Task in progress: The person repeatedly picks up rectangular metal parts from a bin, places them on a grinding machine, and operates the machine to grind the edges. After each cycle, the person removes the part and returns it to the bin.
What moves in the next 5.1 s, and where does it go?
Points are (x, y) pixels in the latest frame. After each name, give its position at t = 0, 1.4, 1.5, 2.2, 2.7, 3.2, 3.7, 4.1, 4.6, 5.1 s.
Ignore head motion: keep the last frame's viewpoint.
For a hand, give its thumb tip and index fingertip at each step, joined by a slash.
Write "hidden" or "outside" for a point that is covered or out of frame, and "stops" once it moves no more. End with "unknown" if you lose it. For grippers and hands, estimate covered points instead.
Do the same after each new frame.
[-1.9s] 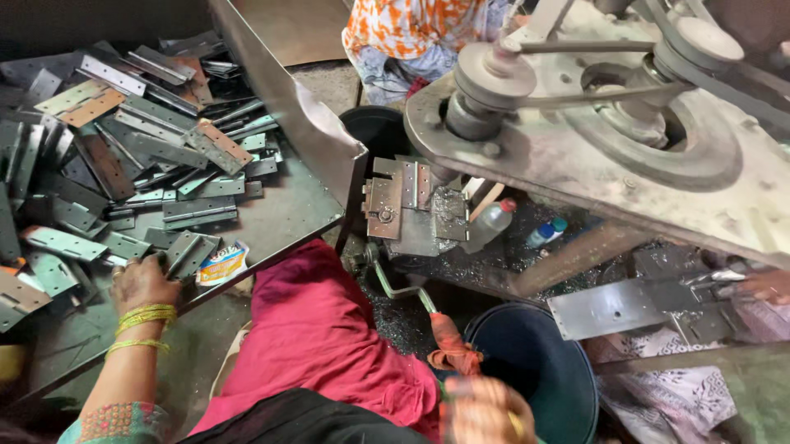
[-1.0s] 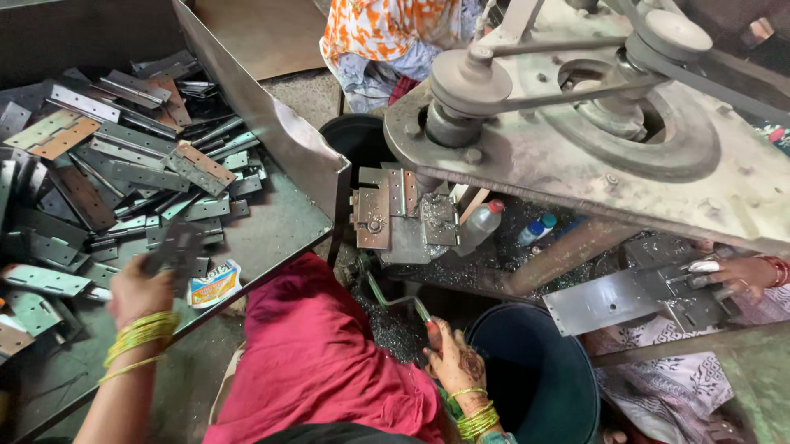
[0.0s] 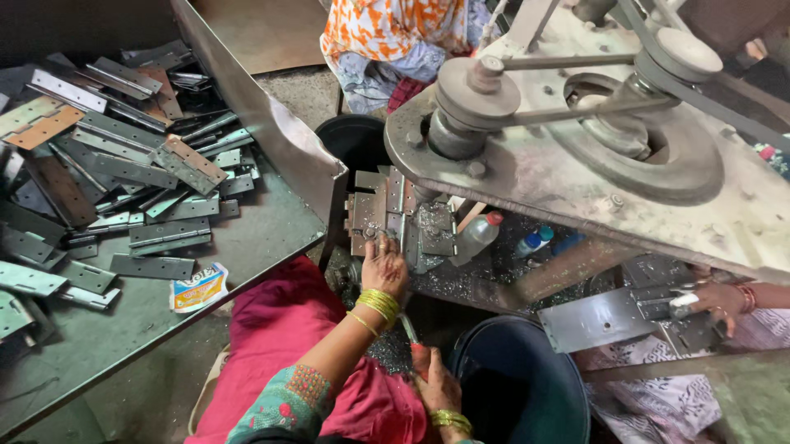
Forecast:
machine lever with red cloth grip: (418, 354) (425, 350) (428, 342) (425, 344) (427, 345) (420, 356) stops
steel hinge: (402, 234) (402, 210) (398, 204) (413, 272) (402, 253) (399, 237) (401, 235) (402, 236) (400, 224) (402, 223)
left hand: (397, 262)/(392, 243) (394, 233)/(392, 218) (396, 224)/(392, 209) (399, 282)/(408, 266) (400, 279)/(394, 255) (397, 256)/(396, 243) (397, 261)/(395, 243) (398, 265)/(396, 255) (398, 253)/(395, 252) (398, 256)/(393, 258)

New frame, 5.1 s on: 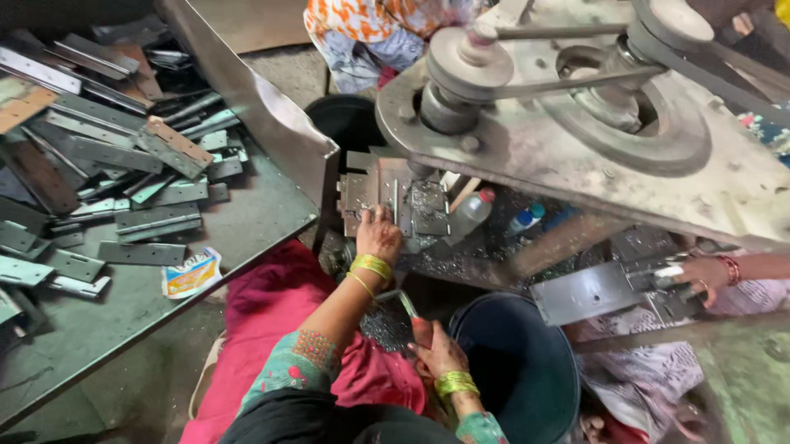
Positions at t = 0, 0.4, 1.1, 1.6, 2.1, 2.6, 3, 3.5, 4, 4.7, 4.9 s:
machine lever with red cloth grip: (421, 328) (415, 332) (424, 316) (421, 320) (376, 300) (393, 298) (439, 317) (433, 313) (427, 315) (416, 331) (423, 322)
steel hinge: (396, 201) (393, 199) (392, 183) (392, 173) stops
steel hinge: (158, 222) (158, 222) (158, 222) (158, 222) (158, 222) (158, 222) (170, 218) (170, 217) (394, 226) (396, 219) (396, 216)
left hand: (393, 234)/(388, 236) (392, 239)/(385, 242) (387, 208)/(383, 197) (384, 215)/(379, 191) (358, 330)/(375, 271) (335, 310)/(333, 271) (176, 236)/(155, 216) (163, 225)/(149, 216) (394, 259)/(396, 239) (394, 245)/(389, 236) (392, 249)/(388, 242)
right hand: (410, 346)/(435, 319) (406, 341)/(431, 316) (412, 343)/(435, 320) (413, 341)/(435, 315) (372, 320)/(378, 297) (390, 328)/(396, 293) (446, 337)/(467, 316) (433, 338)/(454, 318) (431, 342)/(447, 315) (412, 350)/(436, 324) (418, 336)/(437, 332)

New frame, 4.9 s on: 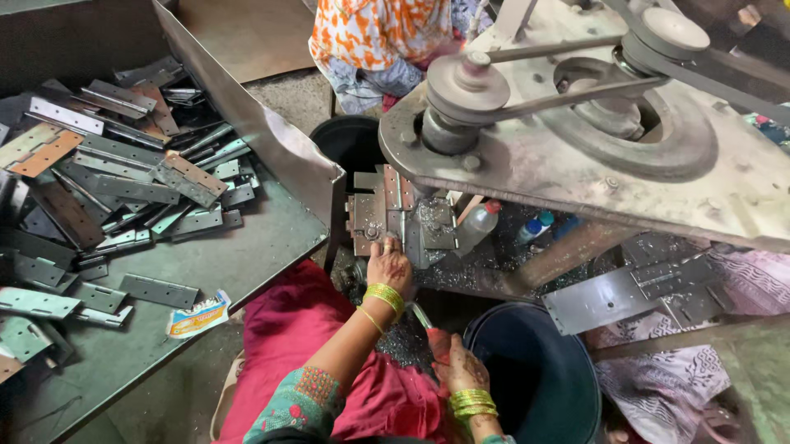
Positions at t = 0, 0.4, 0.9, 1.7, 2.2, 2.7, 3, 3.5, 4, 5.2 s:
machine lever with red cloth grip: (437, 338) (440, 332) (434, 344) (432, 347) (436, 321) (439, 323) (431, 347) stops
steel hinge: (404, 234) (402, 224) (402, 212) (398, 198) (435, 237) (406, 243) (404, 232) (402, 218) (404, 210) (399, 195)
left hand: (403, 266)/(398, 260) (405, 250)/(395, 244) (404, 239)/(396, 233) (395, 223)/(392, 214) (422, 264)/(428, 249) (403, 269)/(399, 257) (403, 252)/(400, 248) (407, 250)/(401, 249) (401, 238)/(398, 227) (401, 227)/(399, 208)
right hand: (433, 353)/(452, 348) (435, 366)/(452, 340) (434, 369)/(452, 343) (429, 367)/(451, 339) (445, 336)/(448, 333) (445, 346)/(454, 330) (429, 367)/(450, 339) stops

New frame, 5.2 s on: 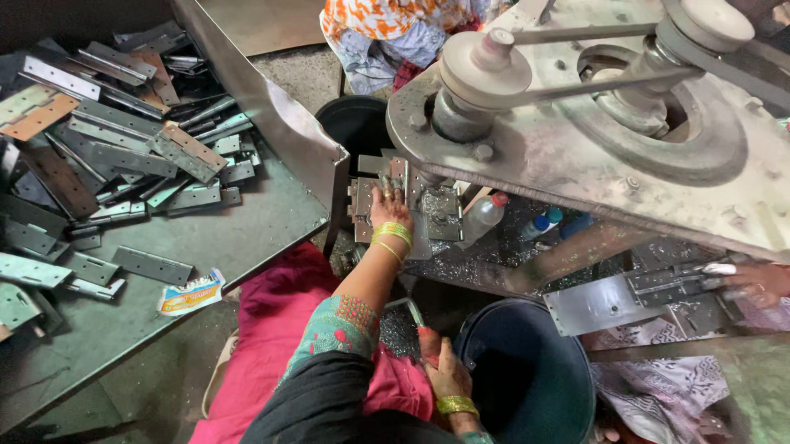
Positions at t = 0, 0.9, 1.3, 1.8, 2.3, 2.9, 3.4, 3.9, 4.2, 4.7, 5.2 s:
machine lever with red cloth grip: (427, 339) (443, 294) (446, 302) (433, 302) (441, 305) (441, 305) (441, 305) (441, 305) (441, 305) (437, 302) (431, 328)
steel hinge: (153, 266) (172, 250) (198, 250) (193, 235) (178, 265) (277, 259) (380, 301) (389, 299) (393, 305) (399, 244) (404, 226)
small white, orange and blue packet: (191, 294) (191, 294) (223, 254) (215, 220) (231, 251) stops
left hand: (404, 216)/(403, 196) (165, 247)/(170, 238) (204, 258)/(195, 240) (199, 246)/(185, 225) (189, 268)/(174, 242) (260, 254)/(262, 218) (379, 294)/(381, 269) (376, 303)/(383, 289) (374, 302)/(384, 283) (384, 240)/(385, 224) (398, 249)/(396, 231)
right hand: (426, 356)/(451, 334) (450, 289)/(465, 282) (454, 303)/(465, 299) (406, 306)/(418, 280) (358, 346)/(357, 324) (344, 332)/(351, 291) (387, 325)/(392, 295) (381, 342)/(407, 299) (399, 335)/(409, 312) (434, 317)/(452, 284) (425, 357)/(443, 324)

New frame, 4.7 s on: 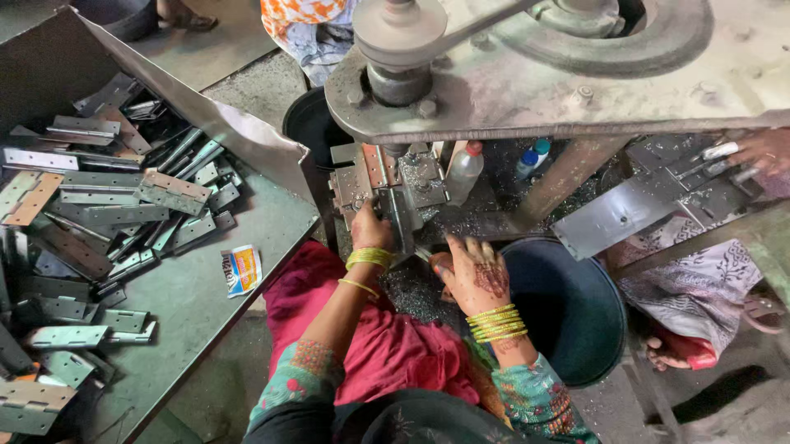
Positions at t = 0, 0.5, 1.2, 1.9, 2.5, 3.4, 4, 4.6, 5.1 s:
machine lever with red cloth grip: (441, 264) (450, 289) (448, 303) (451, 291) (447, 304) (444, 304) (447, 287) (449, 286) (450, 299)
steel hinge: (395, 220) (393, 200) (389, 190) (389, 186) (384, 175) (383, 170) (410, 223) (394, 207) (392, 196)
left hand: (382, 220)/(379, 205) (396, 225)/(390, 208) (390, 213)/(384, 201) (395, 218)/(387, 219) (391, 204)/(387, 192) (382, 188)/(379, 180) (399, 235)/(405, 217) (402, 239)/(396, 225) (397, 223)/(394, 221)
right hand: (442, 278)/(450, 242) (451, 318)/(461, 283) (450, 319)/(466, 290) (454, 322)/(466, 291) (448, 315)/(461, 289) (442, 317)/(458, 292) (446, 310)/(462, 285) stops

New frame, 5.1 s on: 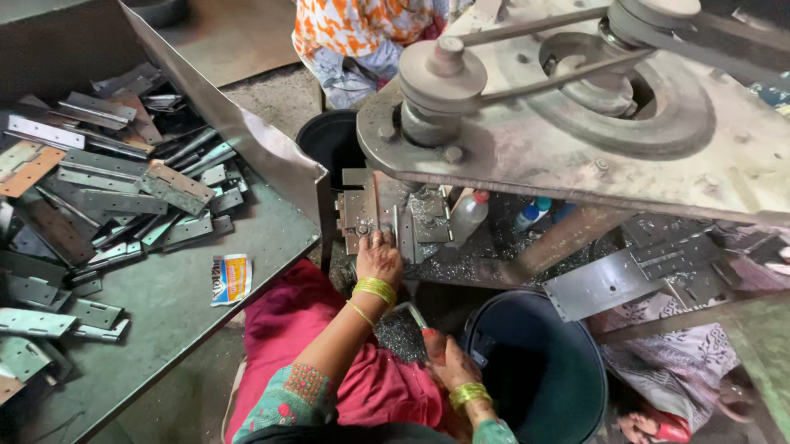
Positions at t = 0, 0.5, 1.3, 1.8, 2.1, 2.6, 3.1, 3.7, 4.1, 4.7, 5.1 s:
machine lever with red cloth grip: (433, 340) (434, 337) (431, 341) (443, 307) (448, 300) (443, 304) (444, 304) (440, 306) (441, 309) (432, 340) (433, 337)
steel hinge: (396, 229) (392, 216) (388, 196) (387, 188) stops
steel hinge: hidden hidden hidden hidden (229, 198) (228, 246) (250, 237) (278, 238) (398, 242) (396, 230) (394, 214)
left hand: (394, 256)/(390, 253) (391, 242)/(388, 238) (393, 217)/(387, 202) (255, 242)/(246, 224) (232, 192)/(223, 183) (209, 249)/(212, 241) (243, 236)/(243, 238) (268, 247)/(269, 245) (395, 254)/(391, 231) (394, 254)/(389, 250) (396, 242)/(391, 230)
right hand: (429, 357)/(452, 330) (429, 361)/(449, 336) (422, 360)/(444, 333) (446, 310)/(462, 289) (453, 296)/(471, 279) (443, 315)/(457, 292) (445, 307)/(460, 292) (437, 310)/(454, 296) (436, 323)/(451, 296) (428, 358)/(451, 327) (431, 353)/(451, 326)

